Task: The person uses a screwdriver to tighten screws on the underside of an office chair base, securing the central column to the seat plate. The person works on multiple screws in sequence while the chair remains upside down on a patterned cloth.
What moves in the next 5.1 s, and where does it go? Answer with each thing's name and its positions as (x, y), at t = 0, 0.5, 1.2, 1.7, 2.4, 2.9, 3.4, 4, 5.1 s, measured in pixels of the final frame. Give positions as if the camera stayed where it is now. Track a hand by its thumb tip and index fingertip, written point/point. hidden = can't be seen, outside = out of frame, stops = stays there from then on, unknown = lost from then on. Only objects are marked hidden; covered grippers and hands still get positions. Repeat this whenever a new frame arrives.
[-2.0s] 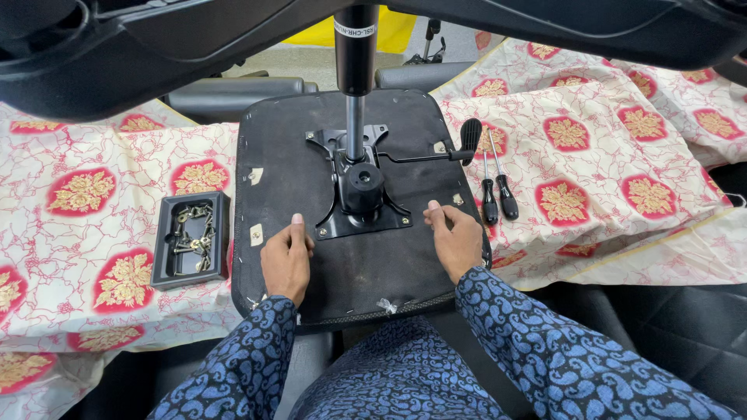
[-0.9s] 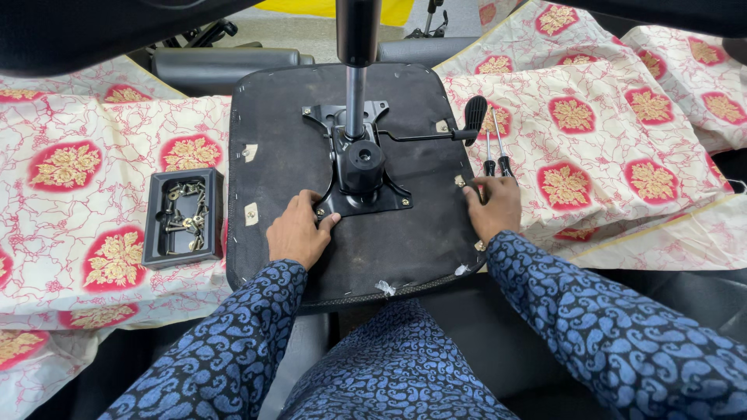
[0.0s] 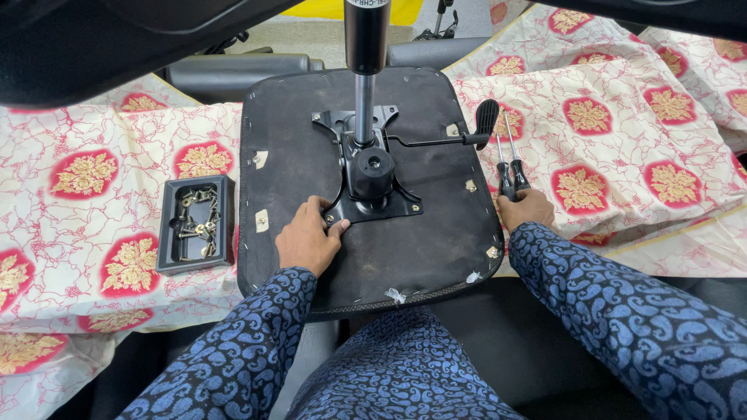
large black-handled screwdriver: (517, 163) (540, 161) (474, 181) (447, 175) (434, 175) (445, 170) (442, 173) (423, 177) (426, 174)
left hand: (346, 223)/(325, 207) (349, 223)/(322, 208) (397, 164)/(373, 146) (395, 165)/(373, 148) (397, 177)/(373, 145) stops
right hand: (501, 201)/(515, 199) (597, 197)/(560, 203) (527, 135)/(520, 159) (460, 132)/(474, 130) (422, 167)/(442, 132) (436, 158)/(462, 128) (429, 160)/(453, 131) (419, 145)/(418, 125) (435, 129)/(432, 120)

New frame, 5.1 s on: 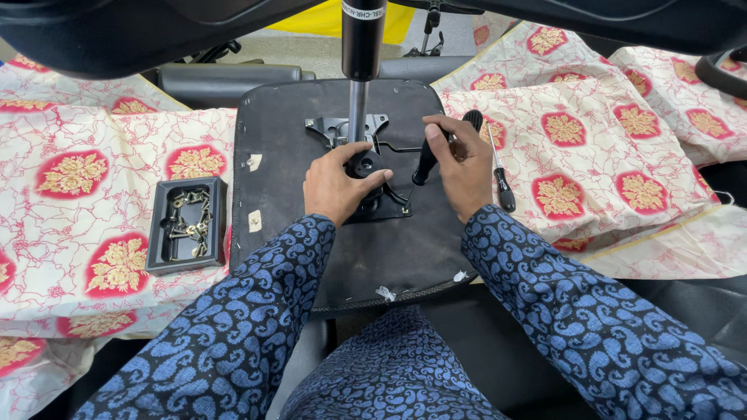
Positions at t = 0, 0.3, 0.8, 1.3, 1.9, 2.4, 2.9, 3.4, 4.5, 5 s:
right hand: (429, 130)/(426, 122) (423, 131)/(426, 115) (432, 128)/(437, 115) (435, 138)/(429, 120) (431, 138)/(428, 118) (427, 129)/(429, 111) (426, 127)/(429, 117) (440, 115)/(443, 111) (453, 121)/(444, 121) (439, 129)/(437, 114)

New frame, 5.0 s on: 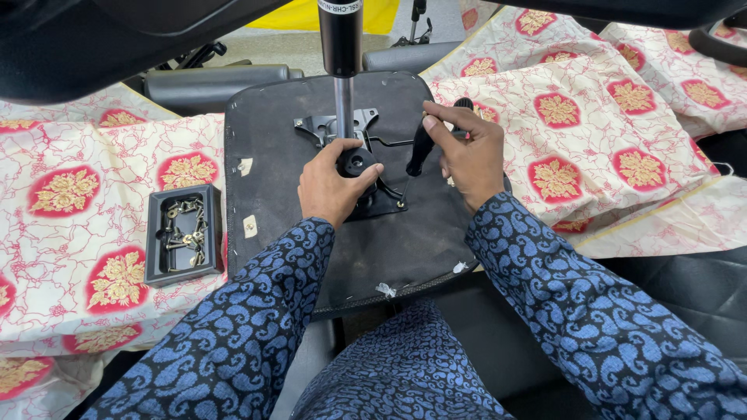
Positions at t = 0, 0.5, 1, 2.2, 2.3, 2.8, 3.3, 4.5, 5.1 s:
right hand: (428, 124)/(426, 109) (421, 116)/(428, 98) (431, 124)/(429, 117) (423, 125)/(419, 111) (427, 123)/(415, 111) (412, 123)/(419, 104) (424, 119)/(425, 111) (432, 126)/(422, 105) (421, 129)/(418, 107)

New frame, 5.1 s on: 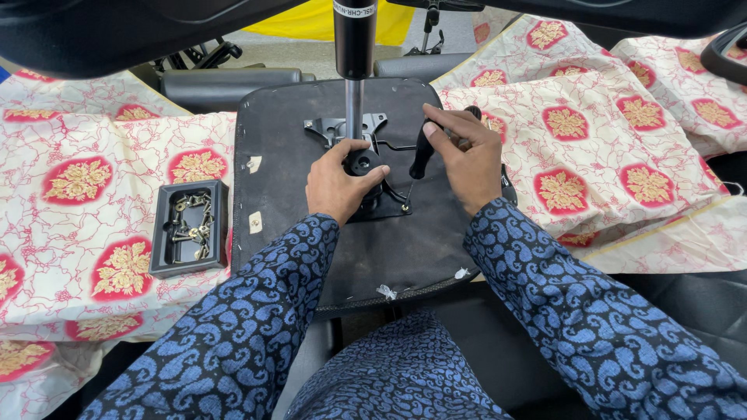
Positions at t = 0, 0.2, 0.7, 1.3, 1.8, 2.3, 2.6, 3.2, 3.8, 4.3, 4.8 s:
right hand: (430, 131)/(428, 110) (450, 130)/(434, 110) (432, 130)/(431, 108) (429, 125)/(430, 112) (435, 118)/(437, 112) (442, 123)/(435, 109) (434, 120)/(440, 104) (443, 114)/(442, 105) (458, 125)/(444, 108) (437, 126)/(438, 105) (436, 119)/(441, 103)

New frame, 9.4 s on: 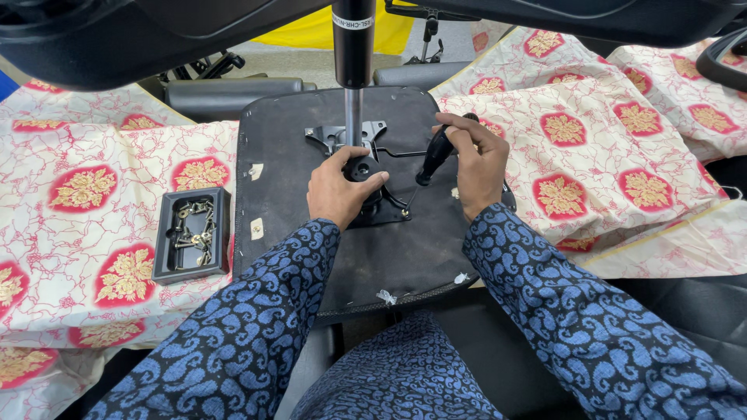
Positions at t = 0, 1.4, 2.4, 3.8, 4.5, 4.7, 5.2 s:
right hand: (451, 127)/(439, 117) (436, 132)/(436, 115) (453, 127)/(448, 115) (445, 131)/(436, 118) (442, 126)/(438, 116) (439, 121)/(442, 111) (439, 120)/(443, 121)

